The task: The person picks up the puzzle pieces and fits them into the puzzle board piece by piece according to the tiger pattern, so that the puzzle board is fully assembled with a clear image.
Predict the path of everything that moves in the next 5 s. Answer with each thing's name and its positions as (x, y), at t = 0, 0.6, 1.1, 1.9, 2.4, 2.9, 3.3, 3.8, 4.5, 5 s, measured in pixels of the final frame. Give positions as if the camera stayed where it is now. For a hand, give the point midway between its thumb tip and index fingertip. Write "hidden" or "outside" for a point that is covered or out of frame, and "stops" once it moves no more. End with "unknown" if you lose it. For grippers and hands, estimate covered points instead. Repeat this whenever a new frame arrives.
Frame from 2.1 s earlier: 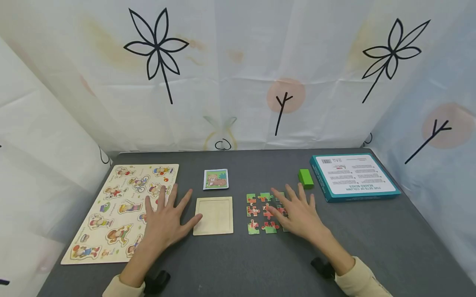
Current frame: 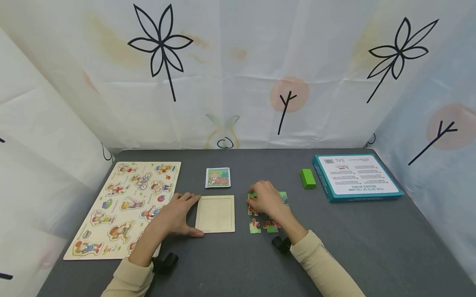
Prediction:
green and orange corner puzzle piece: (252, 196) (237, 196) (217, 201) (207, 203) stops
right hand: (246, 199) (231, 199) (211, 205) (203, 205) (206, 206) (205, 204) (207, 201) (232, 194) (260, 196) (261, 198)

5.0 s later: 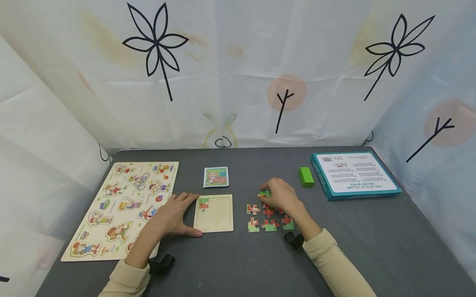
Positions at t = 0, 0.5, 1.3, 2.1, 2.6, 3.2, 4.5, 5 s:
green edge puzzle piece: (264, 194) (261, 194) (240, 192) (217, 199) (213, 202) stops
right hand: (259, 197) (256, 196) (234, 194) (210, 201) (207, 205) (205, 204) (206, 205) (208, 201)

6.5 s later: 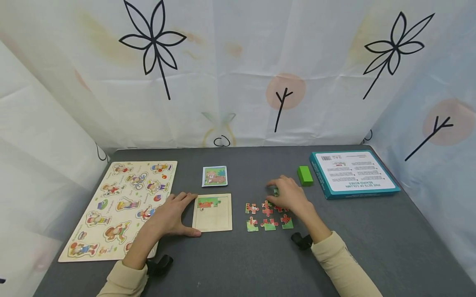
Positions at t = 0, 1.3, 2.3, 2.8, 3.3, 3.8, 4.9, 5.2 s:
green and blue corner puzzle piece: (277, 192) (277, 193) (256, 193) (238, 196) (225, 200) stops
right hand: (266, 194) (271, 195) (249, 195) (230, 198) (218, 203) stops

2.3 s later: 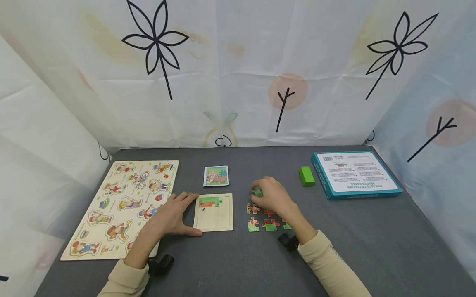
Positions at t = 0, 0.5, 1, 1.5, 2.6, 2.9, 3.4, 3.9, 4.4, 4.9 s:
green and blue corner puzzle piece: (257, 193) (240, 196) (226, 200) stops
right hand: (251, 195) (232, 198) (219, 203) (216, 203) (217, 202) (218, 204) (219, 202) (232, 201) (244, 205) (245, 212)

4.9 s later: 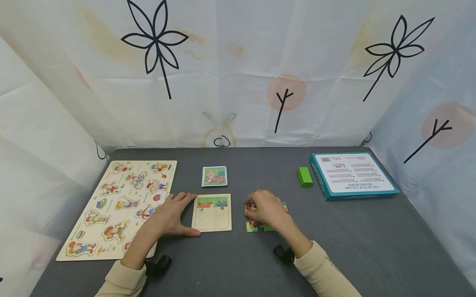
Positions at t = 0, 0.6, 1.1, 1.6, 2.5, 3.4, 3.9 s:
orange and white edge puzzle piece: (251, 208) (249, 208) (236, 206) (210, 211) (203, 212) stops
right hand: (243, 212) (244, 211) (230, 210) (207, 217) (200, 213) stops

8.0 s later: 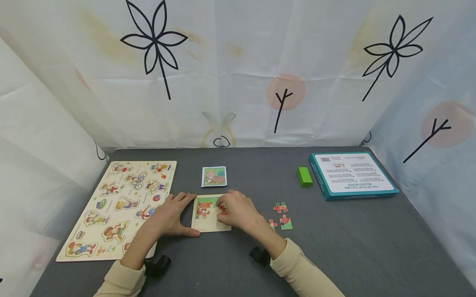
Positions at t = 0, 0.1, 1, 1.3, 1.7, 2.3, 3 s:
orange cross-shaped puzzle piece: (223, 209) (221, 209) (208, 211) stops
right hand: (218, 213) (216, 214) (205, 214) stops

